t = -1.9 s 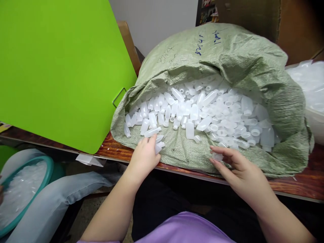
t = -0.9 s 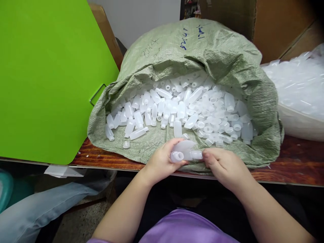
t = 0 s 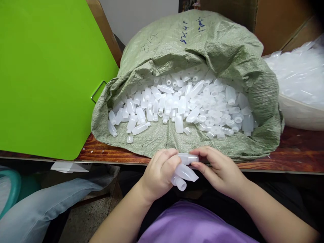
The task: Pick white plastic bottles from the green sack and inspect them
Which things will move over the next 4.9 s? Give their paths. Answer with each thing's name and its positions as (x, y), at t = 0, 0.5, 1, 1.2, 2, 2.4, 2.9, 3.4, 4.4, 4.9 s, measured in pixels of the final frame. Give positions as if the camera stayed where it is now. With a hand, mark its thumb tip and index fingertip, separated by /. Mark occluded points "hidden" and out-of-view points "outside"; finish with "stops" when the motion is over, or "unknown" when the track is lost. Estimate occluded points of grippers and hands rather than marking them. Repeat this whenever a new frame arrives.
bunch of white plastic bottles: (182, 171) (180, 193) (186, 170) (186, 177) (204, 223) (202, 204) (201, 205) (198, 196) (186, 172) (189, 195)
small translucent bottle cap: (194, 159) (194, 190) hidden hidden hidden hidden hidden hidden hidden hidden
small translucent bottle cap: (187, 131) (187, 131) (200, 131) (218, 157) (217, 208) (207, 187) (205, 189) (200, 184) hidden hidden
small translucent bottle cap: hidden hidden hidden hidden hidden hidden hidden hidden (225, 178) (196, 197)
left hand: (184, 169)/(181, 161) (185, 200)/(180, 188) (190, 172)/(188, 161) (191, 183)/(188, 178) outside/(204, 237) (216, 221)/(197, 214) (212, 218)/(194, 213) (209, 214)/(193, 205) (193, 173)/(190, 168) (192, 187)/(185, 188)
right hand: (195, 163)/(190, 156) (188, 144)/(187, 139) (199, 136)/(198, 123) (215, 164)/(209, 150) (222, 213)/(206, 206) (213, 197)/(204, 184) (207, 186)/(203, 191) (200, 190)/(196, 182) (223, 183)/(219, 174) (207, 207)/(195, 201)

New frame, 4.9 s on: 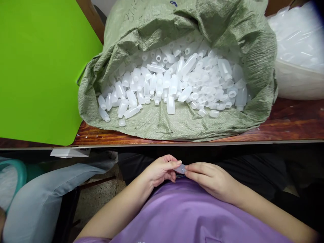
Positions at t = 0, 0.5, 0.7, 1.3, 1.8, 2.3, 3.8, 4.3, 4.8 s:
bunch of white plastic bottles: (180, 169) (182, 162) (179, 167) (179, 162) (177, 164) (181, 155) hidden hidden hidden
small translucent bottle cap: (186, 169) (192, 163) (190, 170) (187, 162) (182, 165) (188, 156) hidden hidden hidden
small translucent bottle cap: hidden hidden hidden hidden hidden hidden hidden (223, 112) (218, 120)
left hand: (183, 161)/(177, 164) (183, 153)/(179, 165) (185, 159)/(177, 169) (181, 153)/(181, 165) (180, 159)/(179, 168) (181, 149)/(178, 159) (178, 165)/(183, 161) (111, 113)/(114, 106) (145, 110)/(133, 103)
right hand: (195, 177)/(184, 172) (195, 167)/(187, 164) (193, 173)/(185, 173) (194, 169)/(183, 164) (194, 175)/(183, 173) (190, 161)/(188, 158) (215, 141)/(212, 140) (214, 118)/(218, 107) (211, 123)/(212, 115)

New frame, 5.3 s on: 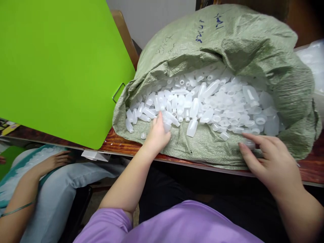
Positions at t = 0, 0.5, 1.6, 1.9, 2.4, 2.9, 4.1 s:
bunch of white plastic bottles: (166, 126) (186, 143) (185, 145) (185, 146) (183, 145) (124, 161) (189, 163)
small translucent bottle cap: (248, 143) (200, 146) (194, 150) (193, 150) (185, 147) (112, 168) (173, 156)
small translucent bottle cap: (144, 135) (144, 135) (144, 135) (144, 135) (144, 135) hidden (211, 168)
left hand: (167, 132)/(160, 112) (180, 146)/(186, 135) (181, 150)/(182, 127) (182, 150)/(180, 127) (181, 148)/(179, 130) (130, 155)/(125, 150) (198, 159)/(190, 157)
right hand: (240, 146)/(243, 134) (202, 152)/(198, 142) (194, 153)/(194, 148) (192, 154)/(192, 148) (186, 145)/(187, 144) (139, 138)/(145, 133) (217, 175)/(214, 167)

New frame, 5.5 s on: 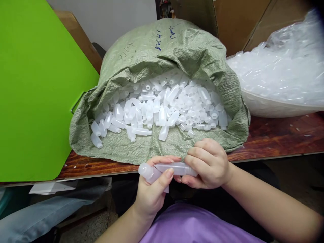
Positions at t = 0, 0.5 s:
bunch of white plastic bottles: (163, 173) (153, 178)
small translucent bottle cap: (145, 170) (136, 189)
left hand: (172, 171)/(170, 164) (163, 176)/(161, 169)
right hand: (181, 182)/(185, 166) (178, 162)/(179, 174)

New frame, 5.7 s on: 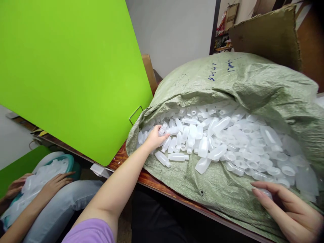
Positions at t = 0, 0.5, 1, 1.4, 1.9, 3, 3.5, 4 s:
bunch of white plastic bottles: (165, 130) (164, 138) (163, 138) (166, 136) (165, 135) hidden hidden (218, 149)
small translucent bottle cap: hidden hidden hidden (261, 193) (265, 189) hidden hidden (241, 149)
left hand: (169, 134)/(164, 127) (168, 151)/(162, 128) (164, 146)/(162, 130) (161, 143)/(164, 134) (166, 144)/(165, 129) unknown

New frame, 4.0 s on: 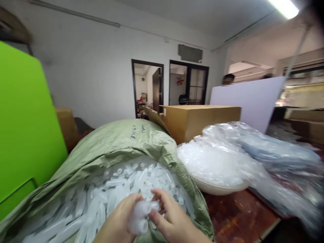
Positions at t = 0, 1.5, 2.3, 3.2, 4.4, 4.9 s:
bunch of white plastic bottles: (140, 216) (138, 205) (138, 210) (138, 202) (137, 200) (133, 199)
small translucent bottle cap: hidden (156, 222) (139, 206) (145, 197) (142, 191) hidden
left hand: (139, 220)/(143, 204) (134, 215)/(138, 197) (129, 216)/(138, 199) (132, 203)/(135, 191) (133, 210)/(133, 191) (139, 209)/(132, 191)
right hand: (152, 211)/(150, 204) (156, 231)/(161, 220) (147, 213)/(136, 211) (141, 205)/(144, 202) (162, 233)/(162, 218) (161, 235)/(161, 223)

